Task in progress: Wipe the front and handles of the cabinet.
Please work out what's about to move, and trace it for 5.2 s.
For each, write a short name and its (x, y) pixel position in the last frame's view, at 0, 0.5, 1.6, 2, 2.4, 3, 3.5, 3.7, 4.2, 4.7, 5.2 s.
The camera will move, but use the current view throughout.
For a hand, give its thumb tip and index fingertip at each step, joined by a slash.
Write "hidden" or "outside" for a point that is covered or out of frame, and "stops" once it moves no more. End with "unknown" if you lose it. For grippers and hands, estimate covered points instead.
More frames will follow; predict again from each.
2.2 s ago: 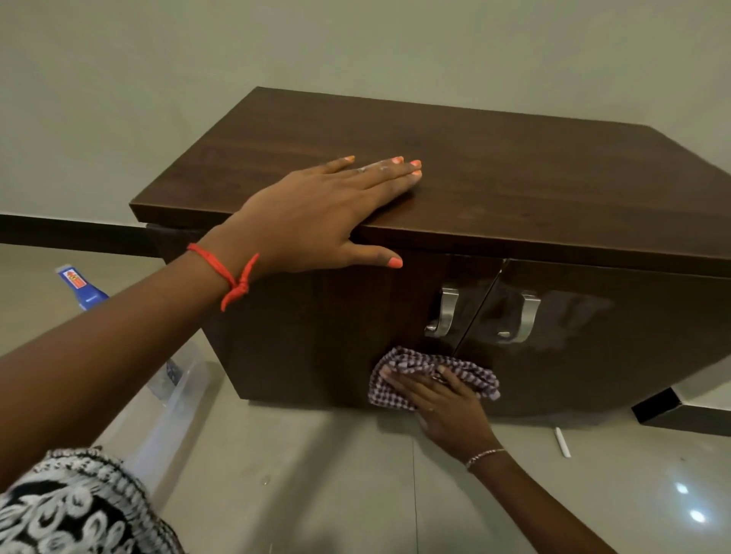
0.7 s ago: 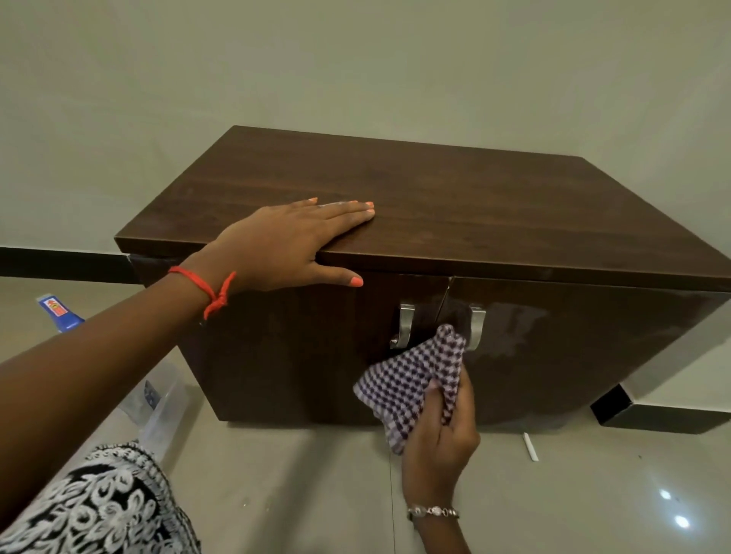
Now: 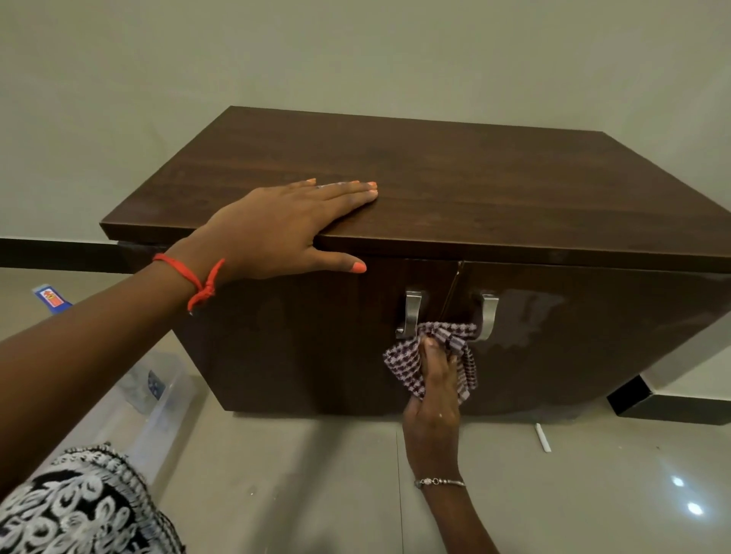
purple checkered rag: (429, 359) (439, 328) (437, 325) (418, 306) (445, 314) (429, 390) (440, 399) (425, 396) (522, 345) (472, 378) (448, 406)
left hand: (366, 264)/(382, 183) (370, 269)/(382, 185) (375, 267)/(385, 182) (367, 258)/(389, 180) (369, 258)/(388, 183) (367, 271)/(388, 182) (368, 270)/(388, 182) (367, 271)/(387, 184) (371, 274)/(391, 182) (399, 279)/(415, 179) (458, 276)/(472, 183)
right hand: (423, 381)/(431, 333) (432, 360)/(436, 315) (432, 359)/(449, 314) (413, 315)/(405, 276) (432, 351)/(450, 310) (418, 430)/(414, 372) (437, 427)/(404, 403) (428, 431)/(395, 404) (508, 387)/(510, 330) (469, 410)/(435, 373) (461, 446)/(447, 445)

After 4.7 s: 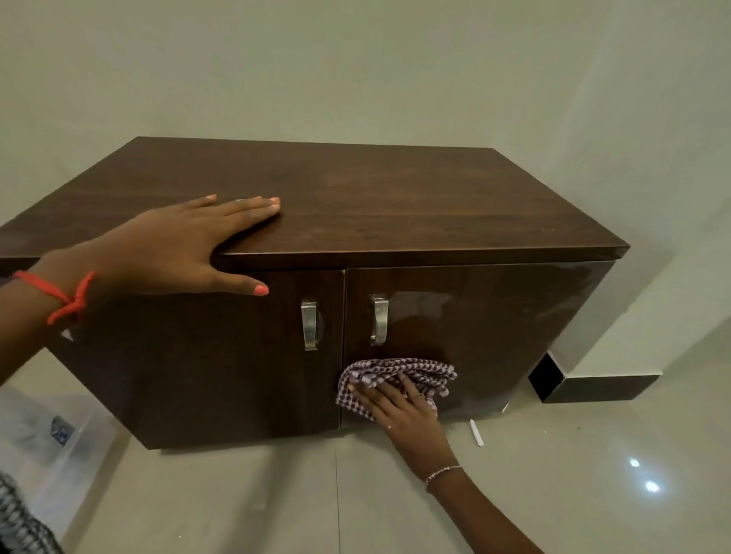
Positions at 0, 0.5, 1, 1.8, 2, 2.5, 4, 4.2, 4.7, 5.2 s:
purple checkered rag: (394, 382) (383, 414) (323, 428) (453, 315) (457, 315) (474, 329) (485, 301) (570, 299) (582, 294) (583, 300)
left hand: (265, 289)/(290, 196) (332, 283)/(348, 197) (331, 280)/(344, 201) (328, 280)/(340, 202) (328, 279)/(340, 203) (328, 279)/(340, 204) (328, 277)/(343, 201) (335, 281)/(342, 201) (328, 278)/(342, 200) (327, 276)/(343, 200)
right hand: (394, 413)/(358, 381) (395, 451)/(385, 454) (338, 459)/(318, 464) (443, 346)/(401, 316) (451, 334)/(404, 315) (470, 353)/(427, 322) (459, 336)/(470, 276) (525, 314)/(597, 273) (538, 312)/(611, 276) (552, 308)/(620, 272)

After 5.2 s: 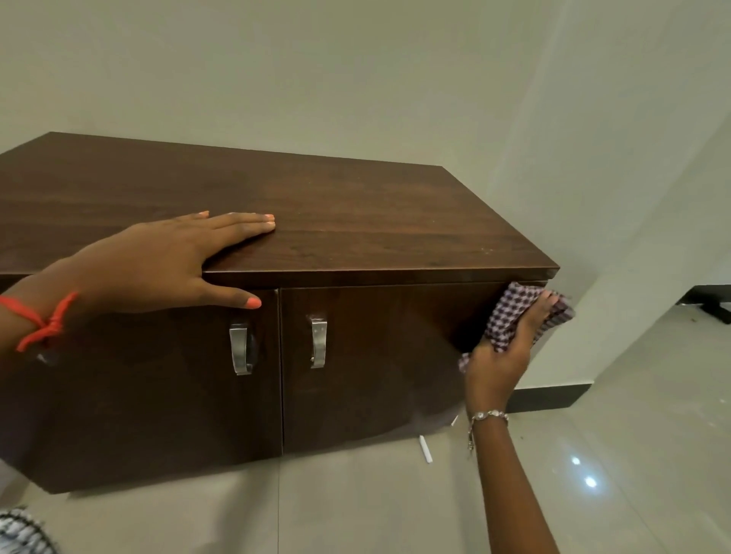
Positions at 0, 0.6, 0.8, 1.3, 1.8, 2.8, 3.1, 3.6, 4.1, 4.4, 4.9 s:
purple checkered rag: (521, 319) (539, 297) (503, 319) (462, 351) (461, 376) (397, 422) (325, 440) (331, 444) (442, 426) (420, 420) (369, 424)
right hand: (494, 326)/(552, 292) (504, 316)/(558, 271) (472, 348)/(499, 293) (431, 368)/(463, 321) (425, 388)/(478, 367) (385, 420)/(425, 403) (309, 442)/(361, 420) (351, 436)/(348, 425) (449, 414)/(456, 405) (430, 413)/(441, 394) (369, 427)/(388, 383)

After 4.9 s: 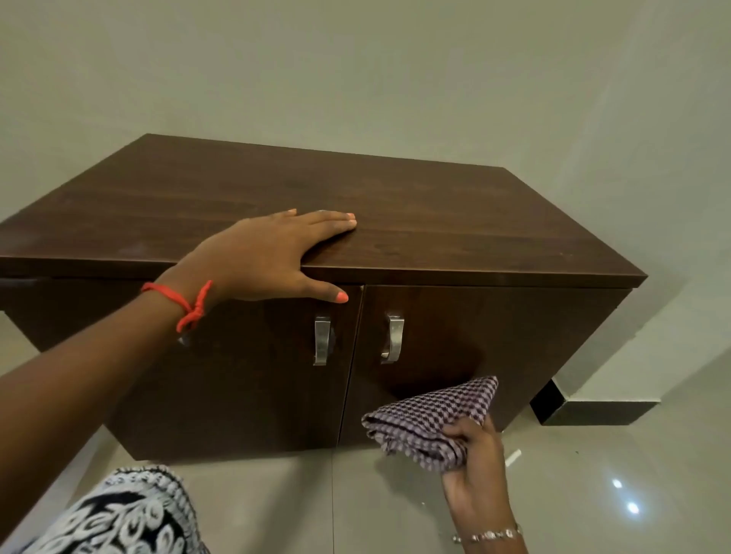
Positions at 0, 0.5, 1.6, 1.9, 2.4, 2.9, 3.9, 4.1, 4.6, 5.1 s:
purple checkered rag: (434, 423) (447, 409) (459, 336) (452, 356) (413, 339) (362, 318) (349, 383) (366, 403) (340, 358) (319, 429)
left hand: (350, 296)/(361, 215) (349, 287)/(358, 213) (306, 273)/(322, 204) (305, 271)/(321, 203) (311, 271)/(319, 206) (308, 270)/(317, 208) (304, 270)/(322, 205) (304, 270)/(320, 207) (312, 270)/(320, 209) (312, 271)/(317, 209)
right hand: (437, 425)/(451, 384) (431, 401)/(464, 370) (438, 362)/(434, 310) (430, 377)/(419, 336) unknown

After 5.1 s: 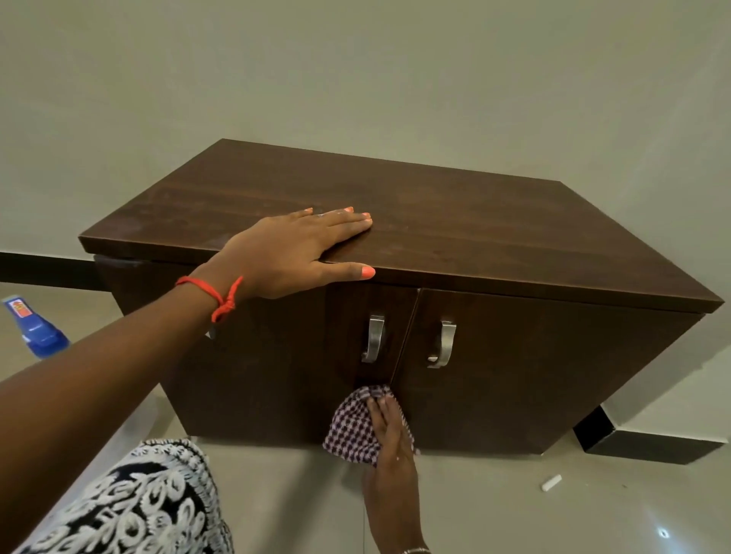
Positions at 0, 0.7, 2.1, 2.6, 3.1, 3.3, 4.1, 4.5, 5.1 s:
purple checkered rag: (363, 425) (402, 372) (318, 420) (341, 419) (363, 417) (393, 385) (425, 387) (381, 437) (387, 347)
right hand: (357, 441)/(389, 382) (400, 381)/(429, 329) (327, 413)/(348, 381) unknown

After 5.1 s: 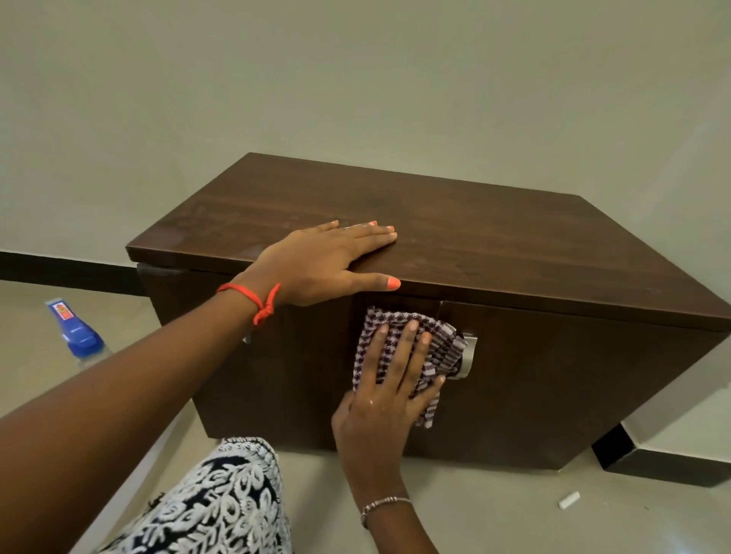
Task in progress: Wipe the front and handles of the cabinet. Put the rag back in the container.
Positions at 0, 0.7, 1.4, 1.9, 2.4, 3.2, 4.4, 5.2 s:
purple checkered rag: (407, 356) (401, 371) (398, 400) (399, 431) (520, 390) (473, 386) (451, 416) (464, 439)
left hand: (396, 280)/(403, 228) (400, 282)/(401, 229) (397, 280)/(401, 229) (398, 281)/(403, 228) (405, 283)/(405, 229) (399, 280)/(404, 228) (395, 280)/(404, 229) (421, 262)/(409, 221)
right hand: (358, 391)/(389, 325) (381, 386)/(392, 341) (361, 431)/(385, 371) (379, 466)/(408, 396) (488, 414)/(550, 353) (439, 424)/(449, 366) (419, 482)/(428, 388) (473, 406)/(428, 382)

